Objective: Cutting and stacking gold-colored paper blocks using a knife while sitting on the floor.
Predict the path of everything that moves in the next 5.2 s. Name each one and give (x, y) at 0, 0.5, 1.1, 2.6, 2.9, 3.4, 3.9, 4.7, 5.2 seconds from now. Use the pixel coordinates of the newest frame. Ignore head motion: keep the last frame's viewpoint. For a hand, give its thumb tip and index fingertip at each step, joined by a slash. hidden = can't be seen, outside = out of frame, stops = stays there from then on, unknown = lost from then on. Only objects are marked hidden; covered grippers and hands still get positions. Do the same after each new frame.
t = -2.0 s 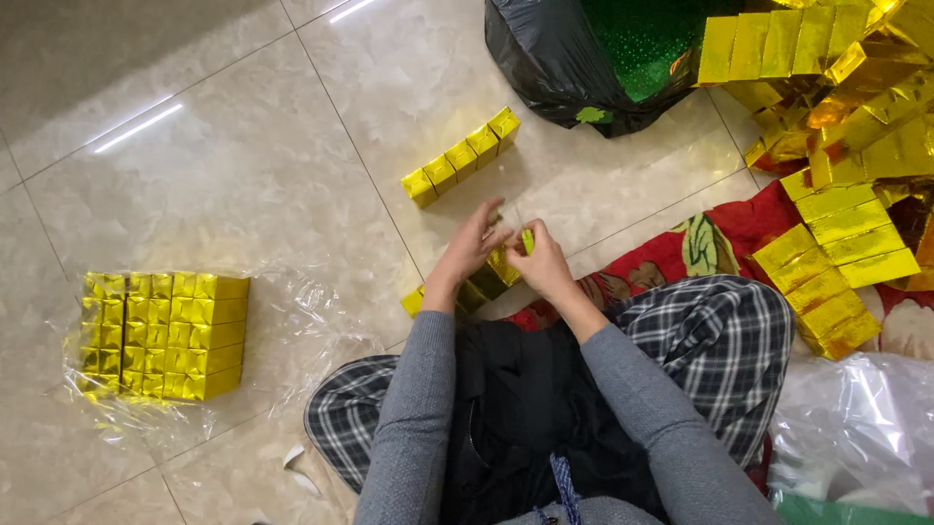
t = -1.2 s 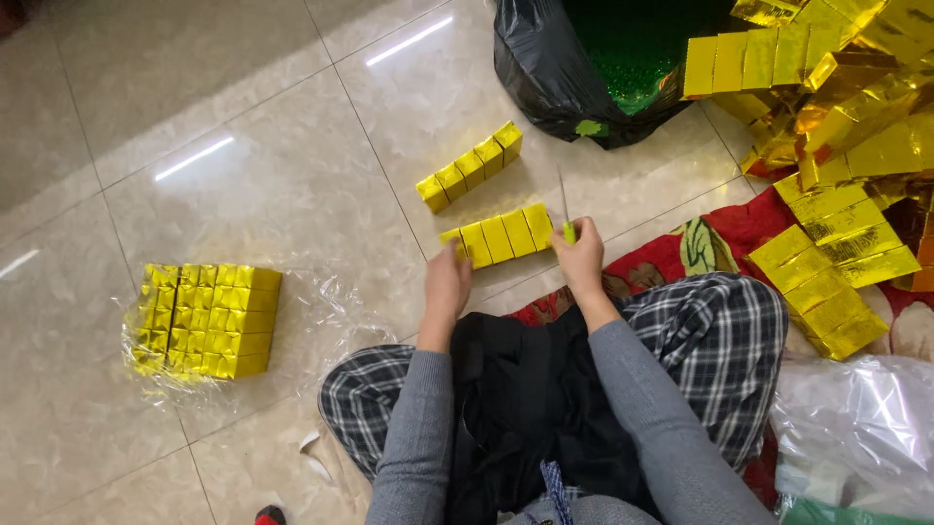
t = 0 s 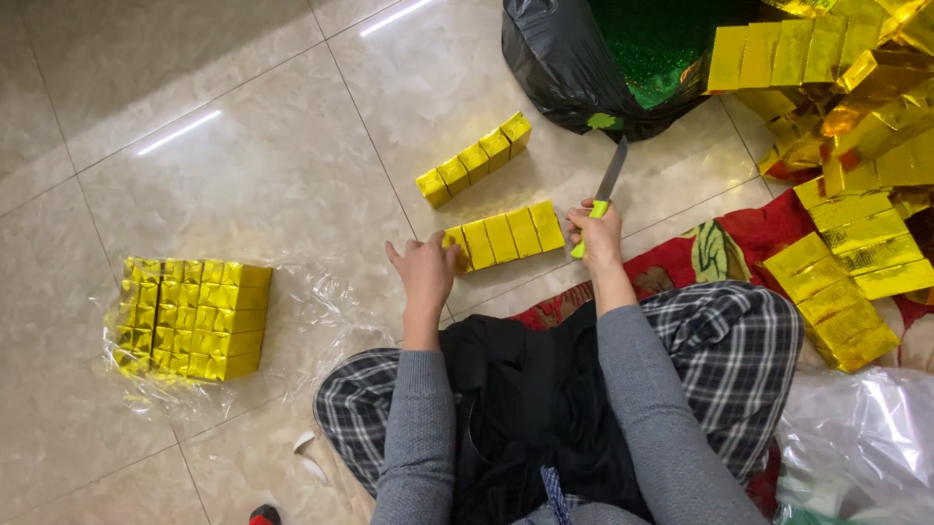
knife with lime-green handle: (601, 200) (578, 198) (523, 224) (600, 175) (586, 205) (894, 227) (678, 178) (553, 155) (561, 249)
strip of gold paper blocks: (504, 236) (500, 239) (525, 209) (532, 210) (518, 225) outside outside hidden hidden
strip of gold paper blocks: (473, 159) (473, 159) (473, 159) (473, 159) (473, 159) (473, 159) (473, 159) (496, 203) (499, 241)
small roll of clear tape: hidden hidden hidden (471, 253) (460, 247) (443, 240) (412, 194) (429, 213) hidden
left hand: (458, 248)/(446, 238) (454, 254)/(443, 257) (490, 254)/(492, 256) (478, 244)/(480, 242) (471, 241)/(456, 241) (462, 237)/(441, 229) (455, 216)/(404, 178) (458, 215)/(431, 202) (542, 295)/(556, 274)
right hand: (570, 210)/(587, 202) (555, 219)/(566, 214) (535, 244)/(529, 221) (584, 195)/(593, 195) (564, 220)/(574, 212) (895, 191)/(877, 193) (650, 183)/(647, 193) (540, 177)/(542, 181) (536, 287)/(545, 270)

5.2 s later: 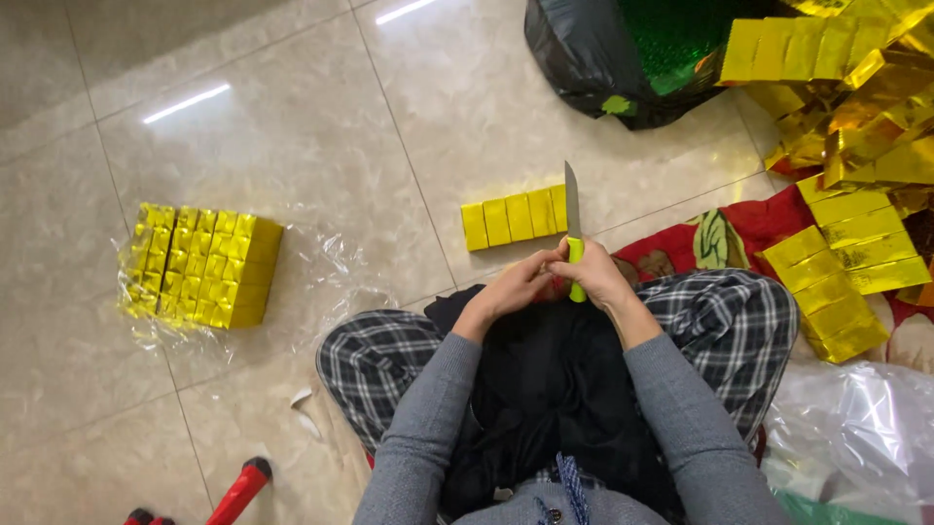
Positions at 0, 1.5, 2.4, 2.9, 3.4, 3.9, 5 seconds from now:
knife with lime-green handle: (574, 233) (600, 191) (527, 206) (503, 258) (505, 251) (620, 184) (711, 206)
strip of gold paper blocks: (515, 217) (519, 223) (552, 215) (553, 213) (553, 213) (549, 213) hidden
left hand: (554, 274)/(569, 254) (459, 233)/(459, 233) (498, 238)/(497, 242) (493, 243)/(495, 243) (498, 247)/(502, 244) (500, 224)/(491, 224) (365, 221)/(334, 203)
right hand: (547, 269)/(556, 253) (577, 205)/(589, 198) (542, 225)/(538, 210) (510, 282)/(516, 276) (507, 271)/(517, 277) (601, 197)/(610, 206) (684, 202)/(682, 209)

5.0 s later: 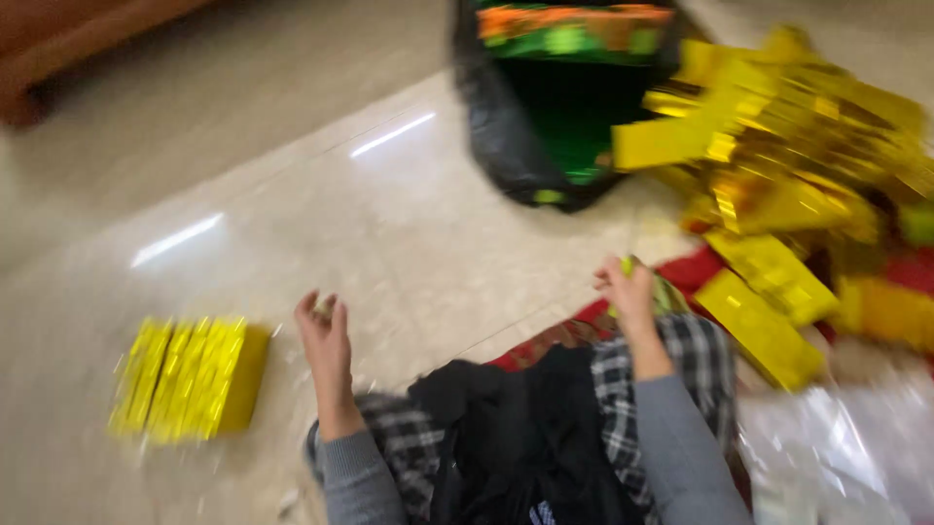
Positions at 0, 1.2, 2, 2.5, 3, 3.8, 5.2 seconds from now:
knife with lime-green handle: (629, 260) (583, 252) (566, 269) (539, 278) (489, 296) (479, 315) hidden
strip of gold paper blocks: hidden (200, 363) (333, 324) (432, 283) (429, 277) (427, 276) (425, 312)
strip of gold paper blocks: hidden (153, 391) (308, 334) (415, 282) (422, 263) (422, 260) (432, 233)
small roll of clear tape: (323, 311) (181, 402) hidden hidden hidden hidden hidden
left hand: (340, 306)/(313, 295) (240, 385)/(182, 385) (352, 340)/(317, 331) (433, 289)/(391, 280) (461, 300)/(422, 291) (458, 297)/(431, 298) (423, 280)/(397, 248)
right hand: (607, 259)/(608, 265) (571, 266)/(583, 273) (556, 281)/(568, 294) (531, 291)/(536, 290) (493, 313)/(490, 297) (481, 325)/(485, 321) (435, 284)/(438, 286)

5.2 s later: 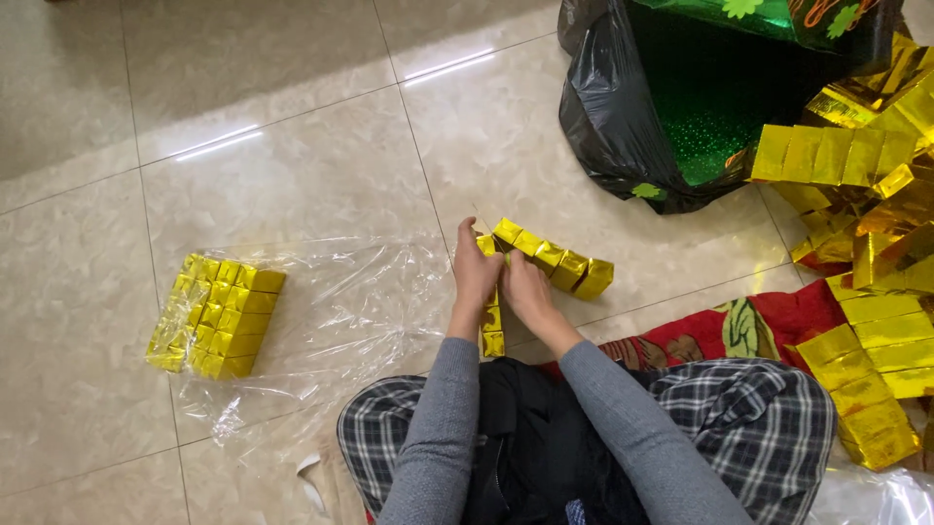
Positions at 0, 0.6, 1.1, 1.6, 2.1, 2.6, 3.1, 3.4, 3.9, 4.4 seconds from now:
knife with lime-green handle: hidden (512, 270) (511, 265) (531, 270) (550, 275) (569, 280) (598, 257) (556, 243) (580, 282) (593, 316)
strip of gold paper blocks: (490, 298) (492, 303) (495, 302) (497, 301) (496, 306) (504, 306) (541, 303) (524, 300) (539, 285) (528, 284)
left hand: (495, 262)/(471, 218) (497, 267)/(473, 222) (504, 267)/(487, 221) (506, 266)/(494, 225) (510, 270)/(494, 230) (489, 273)/(505, 236) (532, 264)/(538, 232) (488, 342)/(468, 329) (496, 309)/(486, 281) (573, 358)/(593, 345)
right hand: (505, 267)/(507, 268) (515, 281)/(521, 283) (515, 276)/(516, 276) (514, 279)/(517, 271) (515, 288)/(516, 287) (566, 299)/(576, 299) (589, 285)/(596, 264) (557, 268)/(561, 249) (577, 287)/(588, 264) (567, 348)/(572, 322)

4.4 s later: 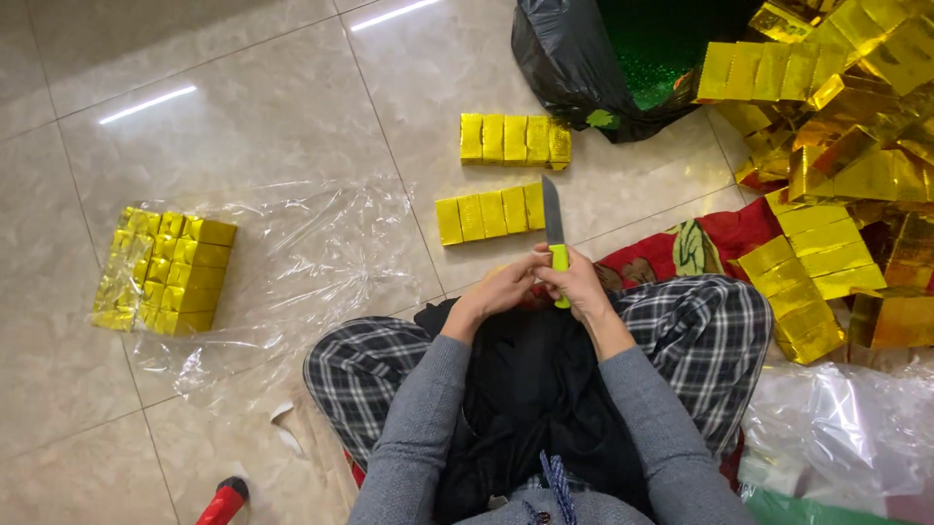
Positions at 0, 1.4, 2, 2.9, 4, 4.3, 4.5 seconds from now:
knife with lime-green handle: (556, 241) (569, 197) (527, 204) (490, 244) (524, 221) stops
strip of gold paper blocks: (492, 214) (491, 219) (531, 207) stops
left hand: (538, 279)/(556, 266) (449, 229)/(437, 233) (490, 238)/(484, 242) (483, 245)/(486, 244) (483, 234)/(481, 222) (495, 259)/(487, 237) (495, 263)/(486, 238)
right hand: (532, 274)/(537, 249) (547, 209)/(556, 203) (525, 218)/(527, 203) (500, 274)/(501, 266) (522, 232)/(525, 217) stops

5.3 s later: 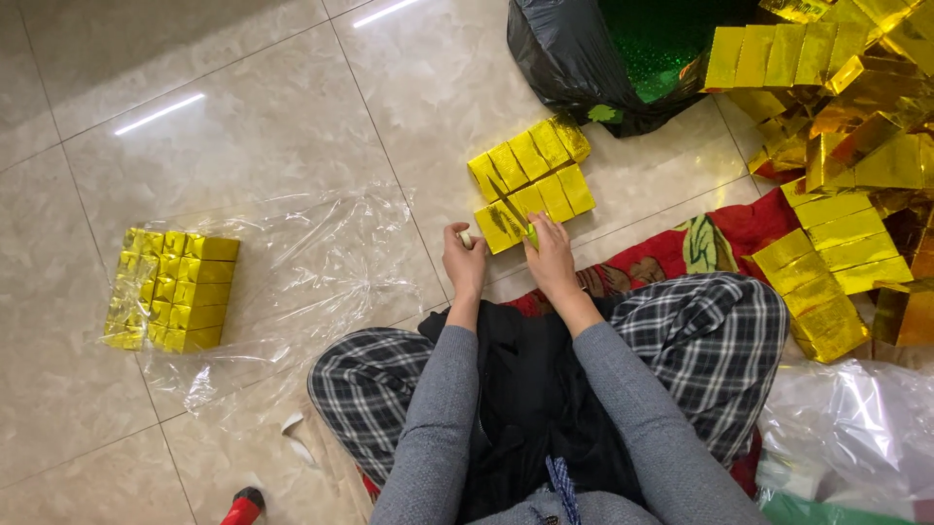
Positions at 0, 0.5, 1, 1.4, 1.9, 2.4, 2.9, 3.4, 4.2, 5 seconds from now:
knife with lime-green handle: (522, 222) (524, 223) (523, 223) (519, 222) (599, 200) (585, 210) (886, 242) (691, 184) (565, 208) (583, 211)
strip of gold paper blocks: (534, 209) (534, 207) (534, 208) (535, 208) (537, 208) (519, 223) outside (931, 121) hidden hidden
strip of gold paper blocks: (527, 157) (527, 157) (527, 157) (527, 157) (527, 157) (527, 157) (527, 157) (541, 158) (512, 208) (505, 213)
left hand: (481, 246)/(468, 228) (481, 245)/(475, 224) (466, 237)/(451, 228) (485, 241)/(466, 228) (467, 238)/(451, 228) (461, 237)/(444, 225) (472, 221)/(456, 214) (522, 197)/(499, 147) (521, 253)/(509, 217) (460, 230)/(448, 203)
right hand: (523, 238)/(526, 218) (524, 237)/(527, 217) (524, 238)/(525, 222) (524, 239)/(525, 220) (587, 205)/(592, 197) (561, 221)/(572, 226) (884, 217)/(836, 200) (668, 194)/(663, 202) (548, 245)/(563, 233) (574, 227)/(581, 213)

